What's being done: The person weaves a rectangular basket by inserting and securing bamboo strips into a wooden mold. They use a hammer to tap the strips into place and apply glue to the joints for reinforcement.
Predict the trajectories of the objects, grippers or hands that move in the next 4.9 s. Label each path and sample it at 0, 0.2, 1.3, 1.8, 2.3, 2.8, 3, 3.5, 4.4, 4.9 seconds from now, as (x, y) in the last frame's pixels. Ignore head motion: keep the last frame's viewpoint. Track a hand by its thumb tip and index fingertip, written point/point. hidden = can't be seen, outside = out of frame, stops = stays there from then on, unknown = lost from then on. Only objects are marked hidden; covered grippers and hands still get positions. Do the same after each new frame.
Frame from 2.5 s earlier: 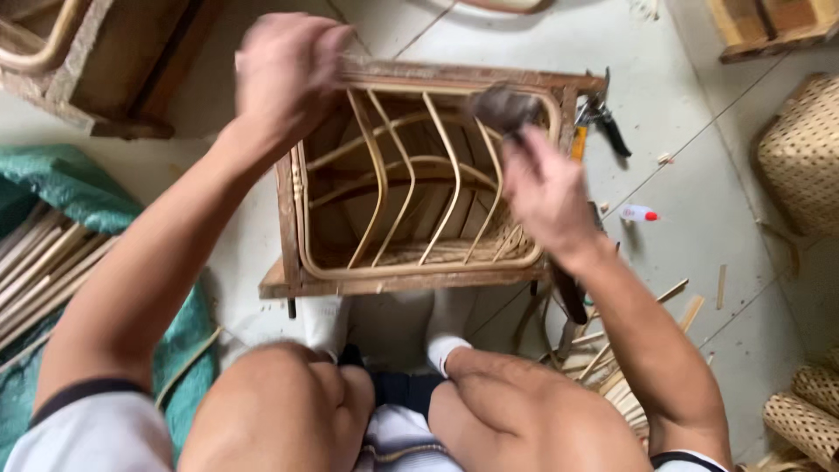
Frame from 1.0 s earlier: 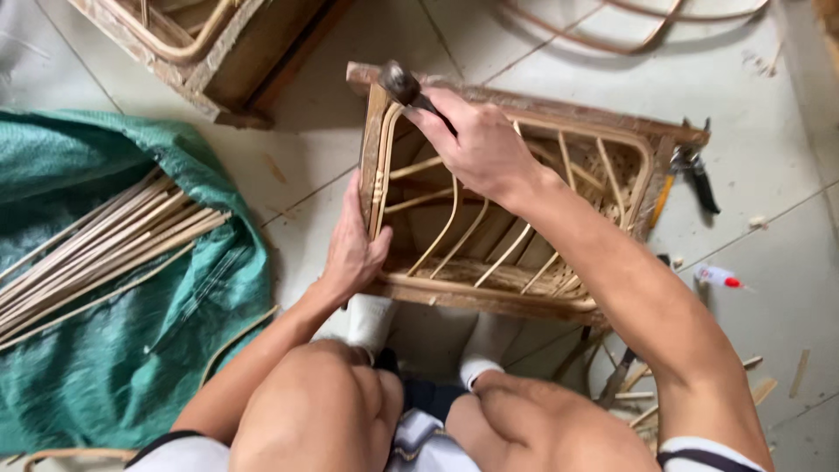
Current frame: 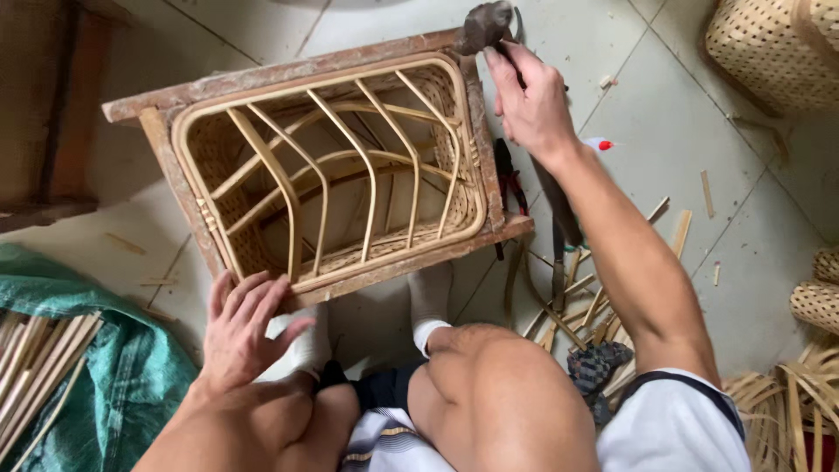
wooden mold with bamboo basket: (328, 170) (327, 171) (334, 166) (333, 168) (326, 167) (328, 169) (327, 164) (335, 163) (343, 159) (278, 130)
hammer: (493, 39) (494, 35) (460, 38) (494, 56) (516, 158) (525, 216) (518, 256) (423, 272) (344, 228) (483, 271)
left hand: (303, 305)/(278, 268) (301, 299)/(283, 268) (302, 293)/(280, 269) (305, 292)/(284, 268) (306, 293)/(283, 272) (304, 290)/(286, 271) (304, 289)/(292, 268) (292, 295)/(286, 270) (237, 276)/(191, 251) (160, 206)/(143, 173)
right hand: (487, 56)/(480, 60) (502, 57)/(488, 59) (472, 53)/(462, 56) (498, 71)/(487, 79) (516, 173)/(508, 164) (525, 236)/(518, 232) (516, 267)/(514, 261) (438, 289)/(427, 259) (374, 253)/(362, 225) (514, 292)/(526, 283)

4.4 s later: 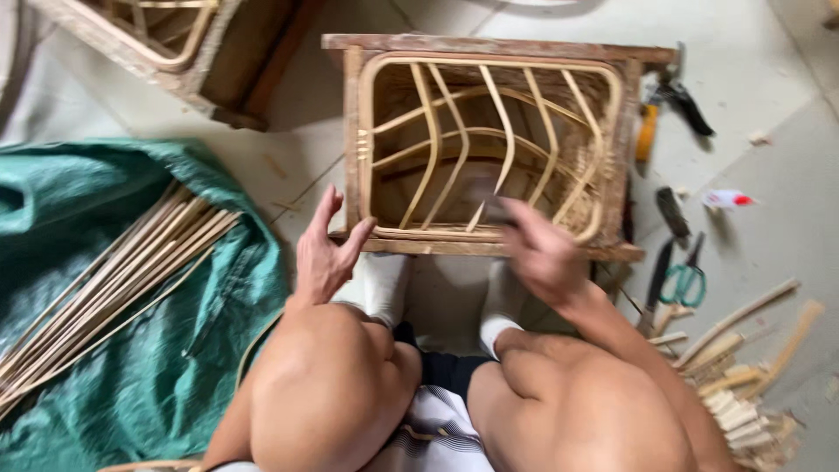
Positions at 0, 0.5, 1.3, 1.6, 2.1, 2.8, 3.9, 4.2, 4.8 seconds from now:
wooden mold with bamboo basket: (488, 147) (433, 108) (472, 111) (474, 108) (504, 111) (505, 109) (499, 90) stops
hammer: (490, 203) (558, 298) (565, 305) stops
small glue bottle with red cap: (728, 199) (728, 199) (728, 199) (728, 199) (728, 199) (788, 170) outside outside outside
left hand: (364, 224)/(330, 191) (326, 144)/(321, 113) (394, 179)/(385, 172) (386, 133)/(378, 111) (418, 120)/(408, 79) (405, 212)/(397, 173) (434, 63)/outside stops
right hand: (505, 235)/(504, 206) (588, 328)/(602, 323) (645, 107)/(658, 91) (640, 177)/(645, 171) (616, 260)/(610, 250) (759, 160)/(769, 161) outside outside outside

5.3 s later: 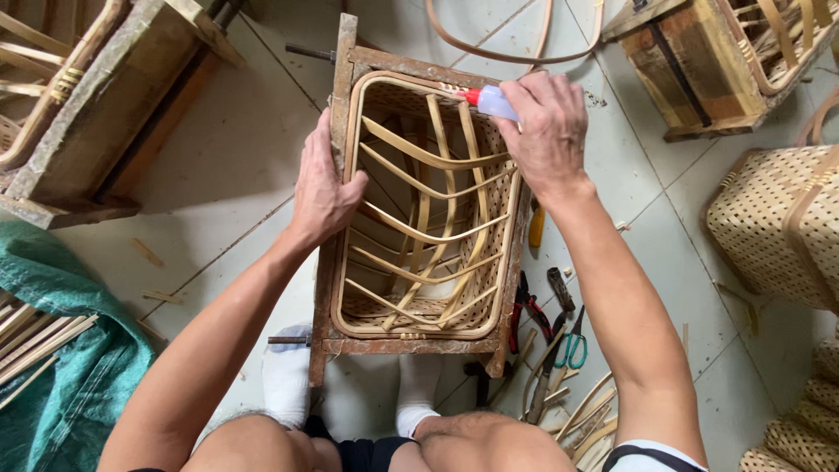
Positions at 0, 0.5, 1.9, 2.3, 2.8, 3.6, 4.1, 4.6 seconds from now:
small glue bottle with red cap: (492, 101) (535, 109) (559, 186) (558, 187) (555, 217) (537, 284) (537, 232) (535, 310)
right hand: (491, 114)/(502, 90) (528, 117)/(540, 94) (539, 180)/(533, 192) (538, 185)/(532, 198) (530, 209)/(524, 226) (516, 263)/(510, 270) (518, 220)/(513, 233) (512, 286)/(506, 297)

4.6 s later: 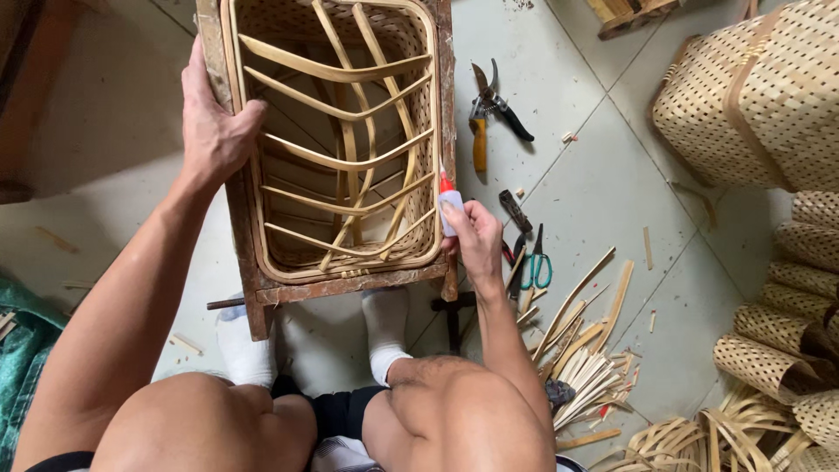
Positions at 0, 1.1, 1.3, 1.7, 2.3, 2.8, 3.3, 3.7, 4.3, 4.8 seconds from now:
wooden mold with bamboo basket: (338, 134) (341, 141) (341, 145) (348, 158) (352, 157) (351, 155) (351, 155) (348, 158) (340, 156) (342, 149)
small glue bottle with red cap: (450, 207) (452, 260) (450, 278) (466, 298) (462, 266) (446, 269) (425, 272) (403, 276) (371, 283) (348, 286)
left hand: (251, 109)/(200, 31) (247, 114)/(198, 40) (255, 106)/(191, 46) (279, 283)/(247, 222) (286, 298)/(257, 242) (286, 300)/(256, 243) (285, 299)/(253, 243) (284, 300)/(251, 244) stops
right hand: (449, 206)/(449, 220) (451, 259)/(452, 273) (450, 277)/(451, 291) (462, 312)/(477, 287) (475, 274)/(470, 250) (461, 281)/(453, 255) (441, 281)/(430, 258) (421, 285)/(410, 262) (386, 294)/(372, 271) (365, 299)/(348, 274)

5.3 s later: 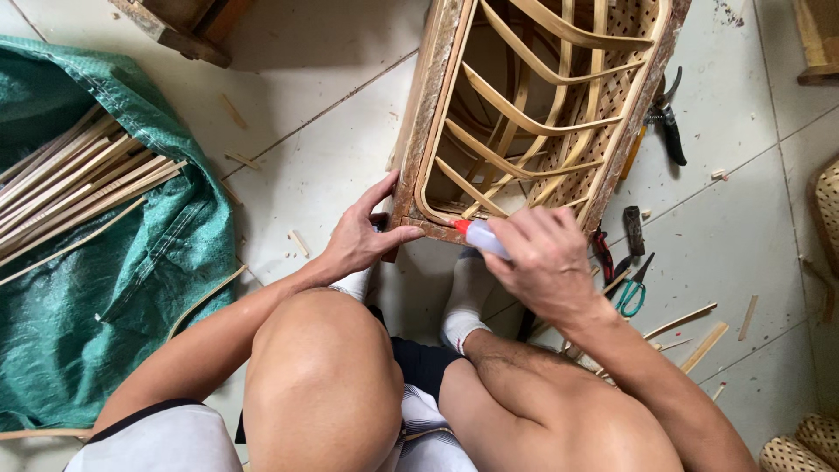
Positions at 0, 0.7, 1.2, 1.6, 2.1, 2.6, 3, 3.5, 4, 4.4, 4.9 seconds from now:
small glue bottle with red cap: (481, 236) (451, 151) (470, 106) (466, 100) (491, 24) outside outside outside outside outside outside
right hand: (491, 251)/(496, 222) (469, 142)/(454, 127) (481, 86)/(474, 78) (479, 83)/(470, 74) outside outside outside outside outside outside outside

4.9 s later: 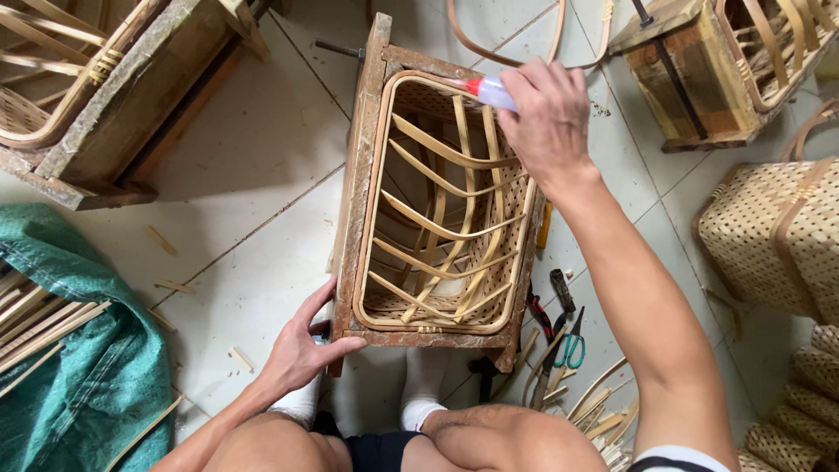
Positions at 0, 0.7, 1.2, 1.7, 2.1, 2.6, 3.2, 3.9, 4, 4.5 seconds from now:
small glue bottle with red cap: (492, 90) (516, 102) (548, 104) (536, 99) (571, 116) (563, 170) (552, 176) (562, 161) (565, 161) (556, 214)
right hand: (496, 98)/(503, 81) (527, 112)/(531, 96) (553, 112)/(560, 96) (546, 109)/(551, 90) (575, 126)/(585, 109) (557, 174)/(558, 169) (559, 176)/(547, 186) (570, 159)/(555, 170) (572, 157)/(559, 167) (564, 209)/(552, 213)

